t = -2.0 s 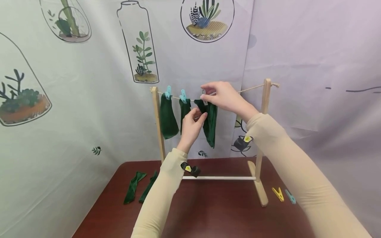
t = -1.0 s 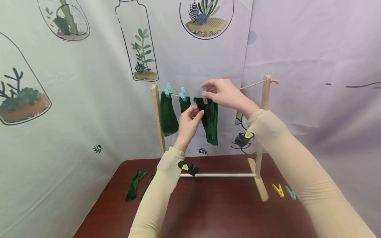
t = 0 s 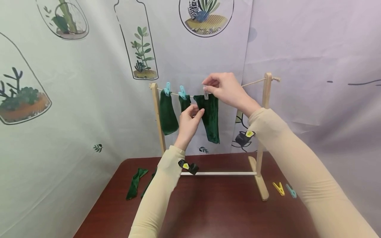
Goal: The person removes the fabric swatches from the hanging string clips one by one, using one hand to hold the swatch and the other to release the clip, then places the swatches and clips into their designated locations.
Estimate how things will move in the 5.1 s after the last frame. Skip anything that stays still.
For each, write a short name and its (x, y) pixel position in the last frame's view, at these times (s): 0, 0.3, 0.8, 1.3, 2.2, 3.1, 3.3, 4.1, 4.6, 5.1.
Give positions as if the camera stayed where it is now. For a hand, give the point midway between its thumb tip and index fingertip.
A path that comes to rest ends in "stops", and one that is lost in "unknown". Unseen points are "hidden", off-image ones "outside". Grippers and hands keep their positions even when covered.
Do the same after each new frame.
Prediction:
long green fabric swatch: (210, 116) (210, 115) (211, 116) (207, 118) (199, 143) (185, 152) (179, 153) (161, 160) (157, 165) (149, 171)
gray clothespin: (206, 93) (208, 87) (209, 87) (210, 88) (229, 108) (267, 117) (279, 118) (311, 151) (312, 175) (310, 190)
left hand: (200, 108) (201, 108) (200, 110) (199, 112) (196, 131) (181, 140) (174, 140) (155, 148) (151, 153) (141, 157)
right hand: (201, 85) (203, 80) (204, 80) (206, 81) (227, 101) (264, 110) (277, 113) (309, 144) (310, 168) (308, 185)

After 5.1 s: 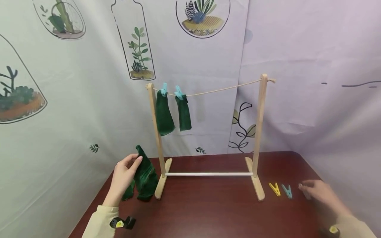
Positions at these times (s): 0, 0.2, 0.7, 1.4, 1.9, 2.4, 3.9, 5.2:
long green fabric swatch: (145, 171) (134, 175) (119, 188) (101, 207) (106, 215) (108, 217) (101, 219) (101, 219)
left hand: (137, 157) (129, 160) (113, 174) (95, 198) (102, 209) (104, 215) (116, 183) (163, 128)
right hand: (302, 185) (301, 187) (298, 187) (298, 187) (298, 187) (298, 188) (304, 171) (249, 122)

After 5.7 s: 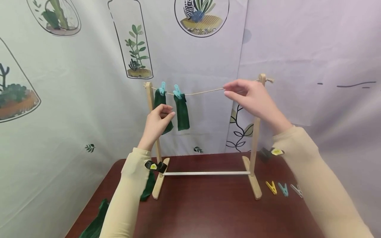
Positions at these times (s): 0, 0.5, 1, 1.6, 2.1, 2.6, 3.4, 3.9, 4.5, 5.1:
light blue clothespin: (177, 92) (177, 92) (177, 92) (177, 91) (178, 92) (179, 93) (181, 87) (188, 82) (207, 81) (242, 91)
left hand: (170, 111) (176, 107) (176, 106) (176, 107) (173, 107) (171, 105) stops
right hand: (223, 90) (197, 81) (178, 81) (169, 88) (171, 89) (172, 89) (175, 81) (183, 75) (201, 73) (239, 83)

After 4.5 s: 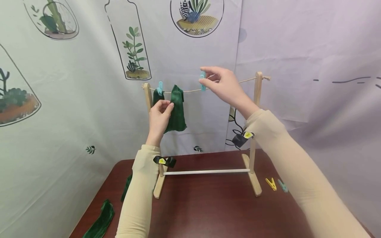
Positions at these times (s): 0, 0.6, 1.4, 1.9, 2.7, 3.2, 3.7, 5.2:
folded green fabric swatch: (177, 110) (177, 110) (178, 110) (173, 121) (152, 158) (127, 177) (119, 195) (126, 220)
light blue clothespin: (204, 81) (239, 90) (281, 101) (293, 117) (299, 143) (304, 154) (303, 160) (280, 161)
left hand: (168, 102) (168, 103) (169, 103) (166, 111) (144, 143) (117, 162) (111, 181) (124, 222)
right hand: (197, 73) (235, 82) (280, 95) (293, 110) (300, 137) (305, 148) (304, 155) (280, 157)

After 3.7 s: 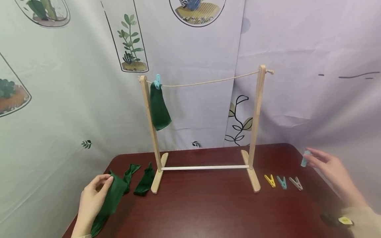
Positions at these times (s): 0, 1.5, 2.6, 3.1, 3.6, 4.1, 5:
folded green fabric swatch: (114, 192) (123, 218) stops
light blue clothespin: (305, 159) (281, 159) (270, 166) (268, 167) (268, 167) (270, 169) (270, 169)
left hand: (107, 178) (120, 219) (121, 220) (121, 220) (121, 220) (119, 214) (129, 174)
right hand: (306, 153) (281, 155) (269, 163) (266, 164) (267, 164) (272, 159) (257, 145)

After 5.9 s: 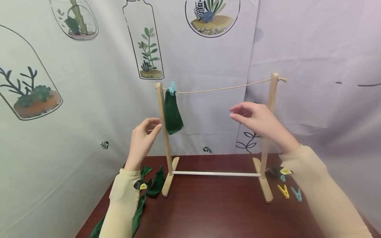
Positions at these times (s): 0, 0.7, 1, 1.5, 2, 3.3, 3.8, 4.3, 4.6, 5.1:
left hand: (157, 124) (164, 101) (165, 97) (167, 97) (170, 107) (166, 116) (166, 116) (165, 113) stops
right hand: (230, 114) (215, 96) (214, 94) (213, 93) (205, 85) (171, 85) (166, 84) (165, 83) (167, 82) (174, 78)

